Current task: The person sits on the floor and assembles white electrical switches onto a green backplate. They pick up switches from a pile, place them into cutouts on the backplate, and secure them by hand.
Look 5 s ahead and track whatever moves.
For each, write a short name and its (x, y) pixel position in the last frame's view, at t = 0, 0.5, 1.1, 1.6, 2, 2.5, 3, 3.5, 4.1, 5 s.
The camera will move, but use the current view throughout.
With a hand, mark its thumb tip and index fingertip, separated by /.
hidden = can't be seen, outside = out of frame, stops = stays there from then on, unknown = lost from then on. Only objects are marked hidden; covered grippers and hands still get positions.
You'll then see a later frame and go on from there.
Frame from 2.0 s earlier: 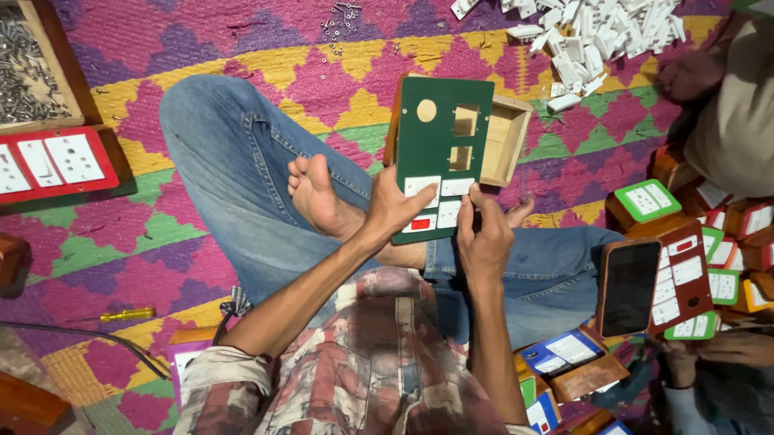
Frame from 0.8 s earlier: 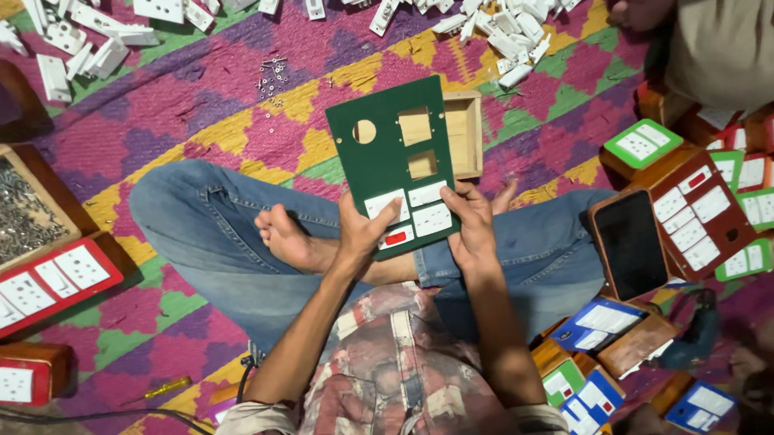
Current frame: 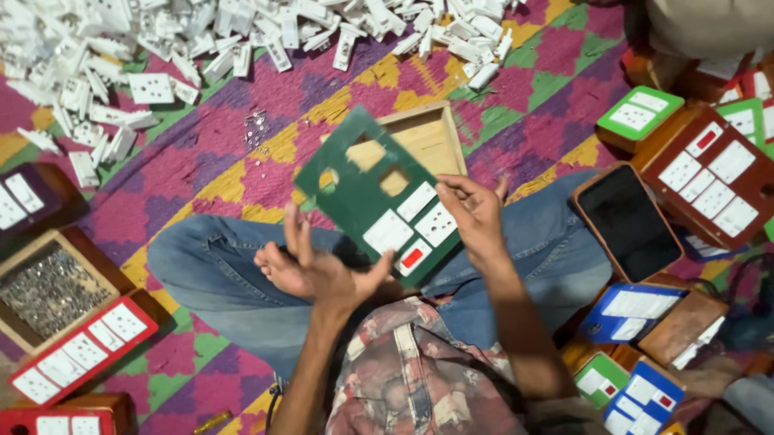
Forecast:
green backplate with switches: (381, 196) (383, 259) (376, 255) (383, 255) (383, 255) (357, 234) (335, 238) (244, 227) (200, 243) (220, 237)
left hand: (388, 243)/(310, 218) (394, 313)/(422, 231) (394, 304)/(410, 224) (399, 308)/(422, 224) (414, 301)/(423, 220) (337, 281)/(363, 191) (266, 240)/(344, 189) (197, 268)/(237, 177) (172, 302)/(203, 185) (154, 281)/(187, 185)
right hand: (440, 188)/(434, 176) (409, 211)/(399, 214) (435, 167)/(412, 194) (436, 170)/(409, 199) (437, 170)/(409, 199) (467, 153)/(429, 170) (463, 152)/(429, 168) (406, 182)/(410, 179) (270, 134)/(266, 123) (264, 123)/(262, 115)

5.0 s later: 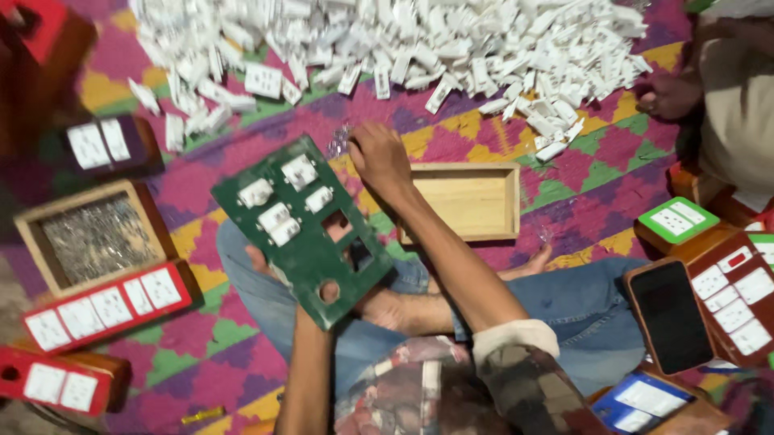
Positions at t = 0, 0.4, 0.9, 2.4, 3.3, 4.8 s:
green backplate with switches: (304, 230) (401, 241) (417, 250) stops
left hand: (243, 251)/(289, 177) (358, 228)/(416, 196) (375, 235)/(435, 216) (372, 232)/(420, 216) (369, 227)/(424, 212) (361, 233)/(420, 211)
right hand: (351, 145)/(353, 138) (466, 208)/(472, 203) (465, 231)/(467, 219) (454, 231)/(456, 224) (451, 231)/(456, 220) (443, 249)/(458, 217)

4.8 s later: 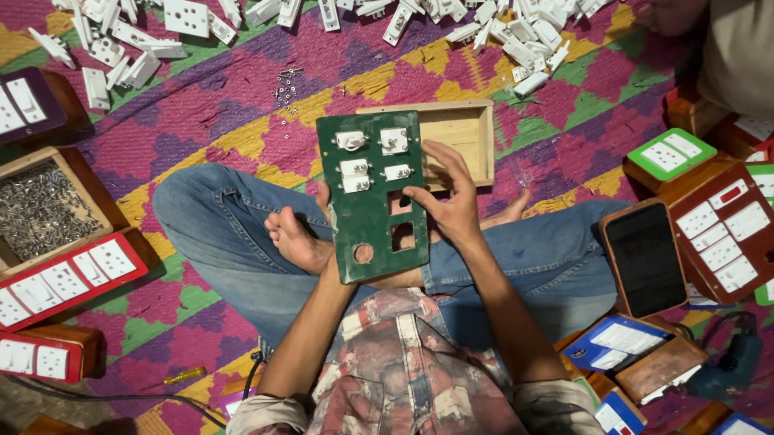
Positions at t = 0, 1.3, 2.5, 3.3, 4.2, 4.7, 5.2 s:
green backplate with switches: (375, 196) (372, 196) (420, 199) (400, 147) (380, 164) stops
left hand: (314, 184)/(381, 152) (315, 185)/(385, 152) (355, 199)/(357, 159) (383, 196)/(371, 175) (371, 186)/(361, 169) stops
right hand: (409, 193)/(424, 155) (404, 198)/(417, 172) (484, 229)/(480, 214) (478, 142)/(467, 135) outside outside outside

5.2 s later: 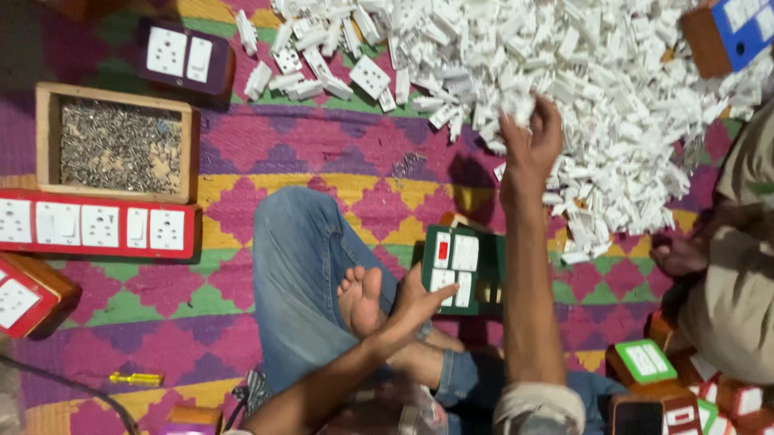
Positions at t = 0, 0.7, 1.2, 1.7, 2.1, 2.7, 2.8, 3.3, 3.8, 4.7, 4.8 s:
green backplate with switches: (469, 272) (492, 282) (493, 283) (493, 282) (494, 281) (491, 282) (491, 283) (490, 277) (488, 277) (506, 284) (507, 285)
white socket module: hidden (533, 297) (507, 308) (502, 302) (500, 299) (503, 306) hidden hidden hidden (514, 306) (514, 307)
left hand: (456, 285)/(448, 265) (470, 296)/(465, 276) (471, 299)/(463, 279) (473, 299)/(465, 278) (474, 299)/(467, 277) (471, 295)/(463, 276) (470, 295)/(464, 273) (468, 290)/(457, 271) (466, 291)/(458, 269) (485, 301)/(474, 279) (486, 302)/(476, 280)
right hand: (504, 117)/(533, 95) (530, 314)/(549, 302) (515, 328)/(519, 316) (491, 308)/(514, 302) (484, 307)/(506, 300) (510, 295)/(512, 291) (496, 275)/(502, 268) (434, 168)/(435, 159) (418, 168)/(421, 165) (529, 309)/(533, 306) (529, 309)/(534, 305)

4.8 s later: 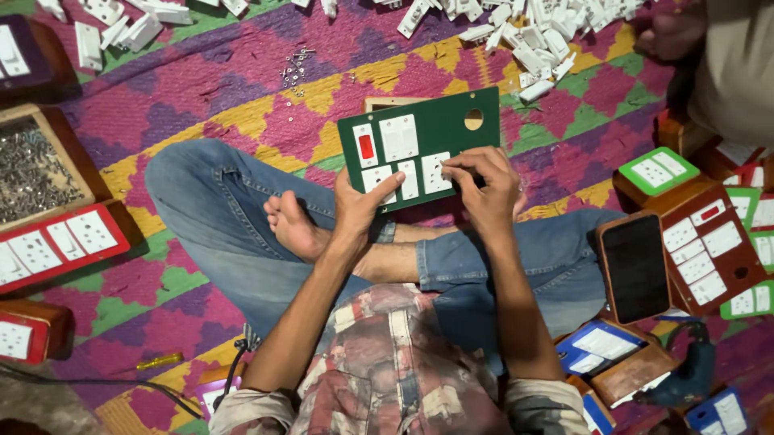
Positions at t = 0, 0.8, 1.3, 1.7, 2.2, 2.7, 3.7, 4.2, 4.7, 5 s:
green backplate with switches: (421, 150) (424, 152) (425, 153) (429, 151) (431, 153) (432, 168) (455, 170) (139, 93) (187, 79) (237, 86)
white socket module: (437, 172) (433, 176) (431, 176) (433, 174) (441, 179) (446, 191) (448, 181) (111, 86) (169, 81) (224, 91)
left hand: (401, 177)/(387, 159) (405, 182)/(391, 160) (405, 182)/(391, 160) (408, 183)/(391, 161) (407, 185)/(391, 160) (435, 237)/(442, 171) (433, 250)/(428, 179) (120, 173)/(155, 93) (146, 165)/(196, 94) (185, 164)/(242, 101)
right hand: (450, 166)/(451, 161) (444, 169)/(445, 162) (449, 170)/(446, 163) (443, 170)/(444, 164) (453, 158)/(476, 128) (468, 152)/(482, 136) (537, 143)/(467, 114) (313, 115)/(313, 99) (292, 96)/(289, 86) (352, 80)/(360, 80)

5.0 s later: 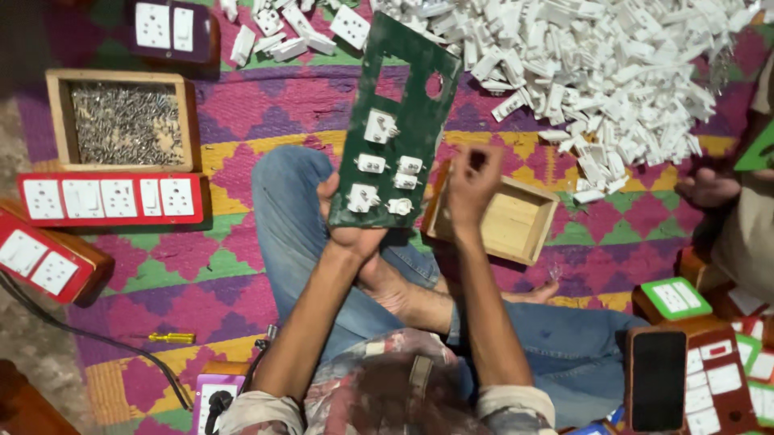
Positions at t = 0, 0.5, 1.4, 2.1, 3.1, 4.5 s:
green backplate with switches: (393, 127) (507, 208) (504, 215) (502, 212) stops
white socket module: (381, 127) (503, 202) stops
left hand: (329, 171)/(385, 138) (454, 211)/(498, 212) (455, 213)/(496, 219) (449, 211)/(489, 213) (451, 211)/(490, 213) (458, 220)/(492, 212)
right hand: (462, 148)/(467, 150) (518, 221)/(525, 210) (507, 219)/(516, 217) (494, 225)/(511, 220) (495, 227)/(504, 220) (507, 226)/(515, 212)

